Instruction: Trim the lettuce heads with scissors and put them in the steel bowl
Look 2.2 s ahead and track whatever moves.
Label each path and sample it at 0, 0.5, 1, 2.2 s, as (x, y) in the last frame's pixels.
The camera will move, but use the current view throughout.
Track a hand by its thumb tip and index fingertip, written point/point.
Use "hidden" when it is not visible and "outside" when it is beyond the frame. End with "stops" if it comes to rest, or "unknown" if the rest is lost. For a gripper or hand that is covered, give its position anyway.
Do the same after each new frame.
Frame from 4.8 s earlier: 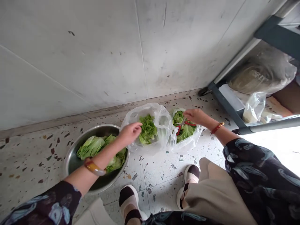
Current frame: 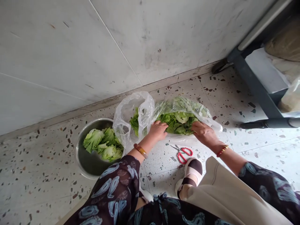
plastic bag of lettuce heads: (182, 120) (188, 117) stops
loose ruffled lettuce leaves: hidden (149, 108) (137, 117) hidden
left hand: (166, 133)/(169, 128) (160, 117)/(158, 112) (136, 122)/(127, 113) (166, 130)/(152, 106)
right hand: (194, 129)/(192, 131) (179, 114)/(175, 111) (184, 123)/(184, 114) (193, 126)/(191, 111)

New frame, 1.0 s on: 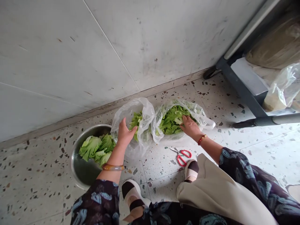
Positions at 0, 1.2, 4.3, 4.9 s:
red-handled scissors: (181, 156) (181, 156) (184, 152) (186, 160)
lettuce head: (174, 117) (177, 120) (118, 148) (120, 146)
left hand: (135, 127)/(127, 118) (166, 132)/(153, 110) (120, 144)/(118, 133) (122, 142)/(120, 131)
right hand: (182, 126)/(182, 118) (191, 127)/(188, 113) (189, 156)/(185, 153) (183, 160)/(184, 157)

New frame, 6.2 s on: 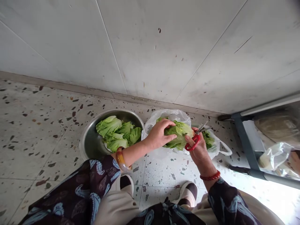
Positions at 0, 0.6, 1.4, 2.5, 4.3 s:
red-handled scissors: (195, 137) (191, 139) (188, 141) (187, 138) (186, 146)
lettuce head: (177, 134) (175, 138) (168, 142) (164, 151) hidden
left hand: (175, 136)/(176, 128) (176, 129)/(176, 130) (166, 125)/(169, 120) (172, 147)/(175, 132) unknown
right hand: (185, 136)/(192, 130) (182, 136)/(188, 133) (177, 140)/(185, 136) (178, 139)/(184, 133) (181, 151)/(179, 141)

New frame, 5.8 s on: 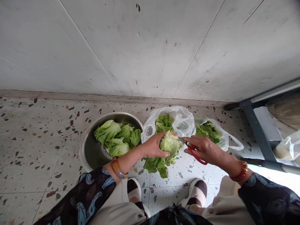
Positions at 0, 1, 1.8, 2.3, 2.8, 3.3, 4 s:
red-handled scissors: (191, 148) (193, 146) (188, 139) (186, 138) (190, 141) (188, 144) (187, 140)
lettuce head: (164, 153) (165, 156) (163, 145) (162, 144) (162, 142) stops
left hand: (168, 155)/(175, 137) (168, 160)/(176, 145) (168, 148)/(170, 134) (168, 146)/(169, 133) (167, 145)/(168, 130) stops
right hand: (184, 150)/(179, 141) (184, 152)/(183, 149) (181, 148)/(178, 138) (180, 147)/(178, 137) (185, 150)/(185, 146) (181, 151)/(181, 146) (180, 140)/(184, 143)

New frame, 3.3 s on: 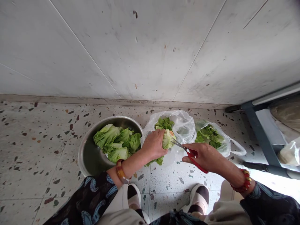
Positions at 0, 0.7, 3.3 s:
red-handled scissors: (188, 152) (187, 147) (162, 177)
lettuce head: (163, 145) (163, 147) (149, 168)
left hand: (167, 149)/(167, 133) (168, 150)/(168, 133) (146, 152)/(149, 149)
right hand: (182, 157)/(182, 152) (180, 146)/(185, 149) (149, 162)/(147, 142)

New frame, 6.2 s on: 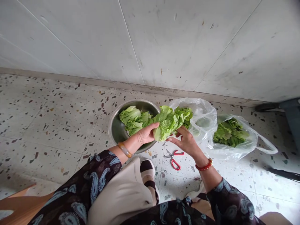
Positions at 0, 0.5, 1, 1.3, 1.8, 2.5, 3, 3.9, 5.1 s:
lettuce head: (168, 122) (169, 128) (153, 121) (142, 114) (134, 114) (140, 117) stops
plastic bag of lettuce heads: (232, 136) (232, 136) (232, 136) (232, 136) (232, 136) (232, 136) (227, 128) (219, 135) (234, 135)
long lettuce leaf: hidden hidden hidden hidden hidden hidden hidden (217, 129) (198, 112)
left hand: (159, 124)/(168, 125) (163, 129)/(168, 131) (149, 122)/(151, 122) (140, 115)/(140, 117) (138, 117)/(133, 111) (155, 108)/(155, 102) (221, 138)/(221, 140) (208, 128)/(207, 121) (199, 105)/(193, 107)
right hand: (167, 139)/(172, 135) (184, 123)/(184, 129) (187, 113)/(188, 110) (184, 118)/(183, 110) (185, 124)/(183, 120) (220, 143)/(215, 140) (212, 113)/(204, 106) (211, 158)/(209, 160) (225, 123)/(217, 118)

